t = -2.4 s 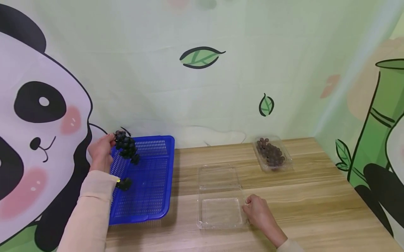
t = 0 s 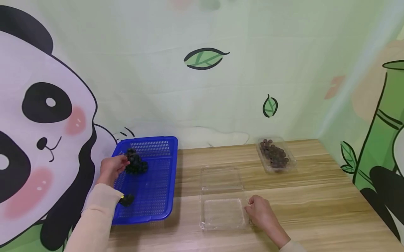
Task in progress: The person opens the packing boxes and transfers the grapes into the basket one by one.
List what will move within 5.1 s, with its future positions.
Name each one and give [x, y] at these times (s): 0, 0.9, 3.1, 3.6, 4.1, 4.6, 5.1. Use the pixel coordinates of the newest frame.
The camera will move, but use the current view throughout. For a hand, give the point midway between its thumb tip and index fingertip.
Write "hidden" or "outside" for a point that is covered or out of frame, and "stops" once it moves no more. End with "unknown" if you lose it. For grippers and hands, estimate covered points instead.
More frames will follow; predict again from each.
bunch of black grapes: [136, 162] [137, 175] hidden hidden [131, 186] stops
left hand: [132, 156] [130, 170] unknown

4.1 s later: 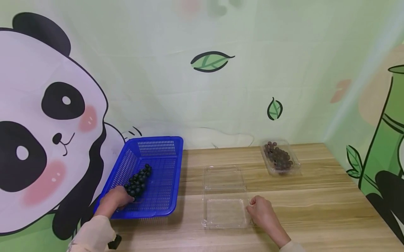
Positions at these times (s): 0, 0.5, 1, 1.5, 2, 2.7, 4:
left hand: [133, 195] [137, 193] [144, 194] [151, 187] [160, 187] [171, 192] [173, 200]

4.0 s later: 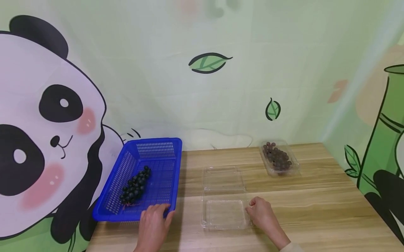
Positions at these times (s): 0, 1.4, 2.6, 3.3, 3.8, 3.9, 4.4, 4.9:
empty open clear plastic box: [225, 197] [225, 193] [222, 178] [221, 173] stops
right hand: [243, 201] [242, 196] [237, 181] [237, 175] [236, 174] [236, 173] [237, 172] [240, 171]

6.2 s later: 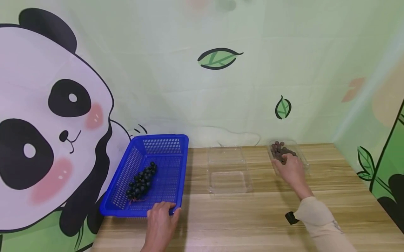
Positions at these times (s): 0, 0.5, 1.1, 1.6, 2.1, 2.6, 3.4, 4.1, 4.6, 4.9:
clear plastic box of red grapes: [287, 156] [287, 156] [287, 156] [286, 156] [286, 157] [285, 157] [286, 166] [287, 178] [288, 185] [289, 188]
right hand: [270, 156] [278, 155] [280, 155] [280, 157] [287, 157] [292, 157] [293, 167] [293, 182] [295, 190] [296, 195]

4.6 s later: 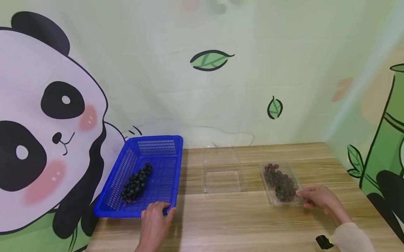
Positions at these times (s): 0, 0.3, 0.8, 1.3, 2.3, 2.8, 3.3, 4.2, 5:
clear plastic box of red grapes: [281, 183] [282, 187] [283, 194] [284, 202] [285, 213] stops
left hand: [173, 200] [173, 200] [174, 199] [173, 199] [173, 200] [173, 200] [180, 196] [214, 198] [241, 203]
right hand: [287, 189] [289, 193] [292, 202] [295, 209] [298, 221] stops

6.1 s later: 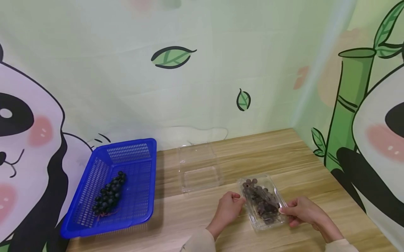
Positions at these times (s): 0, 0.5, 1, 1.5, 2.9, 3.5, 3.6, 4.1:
left hand: [238, 192] [239, 194] [239, 195] [238, 199] [234, 196] [230, 195] [230, 193] [229, 198]
right hand: [274, 206] [273, 206] [273, 206] [272, 204] [267, 195] [269, 193] stops

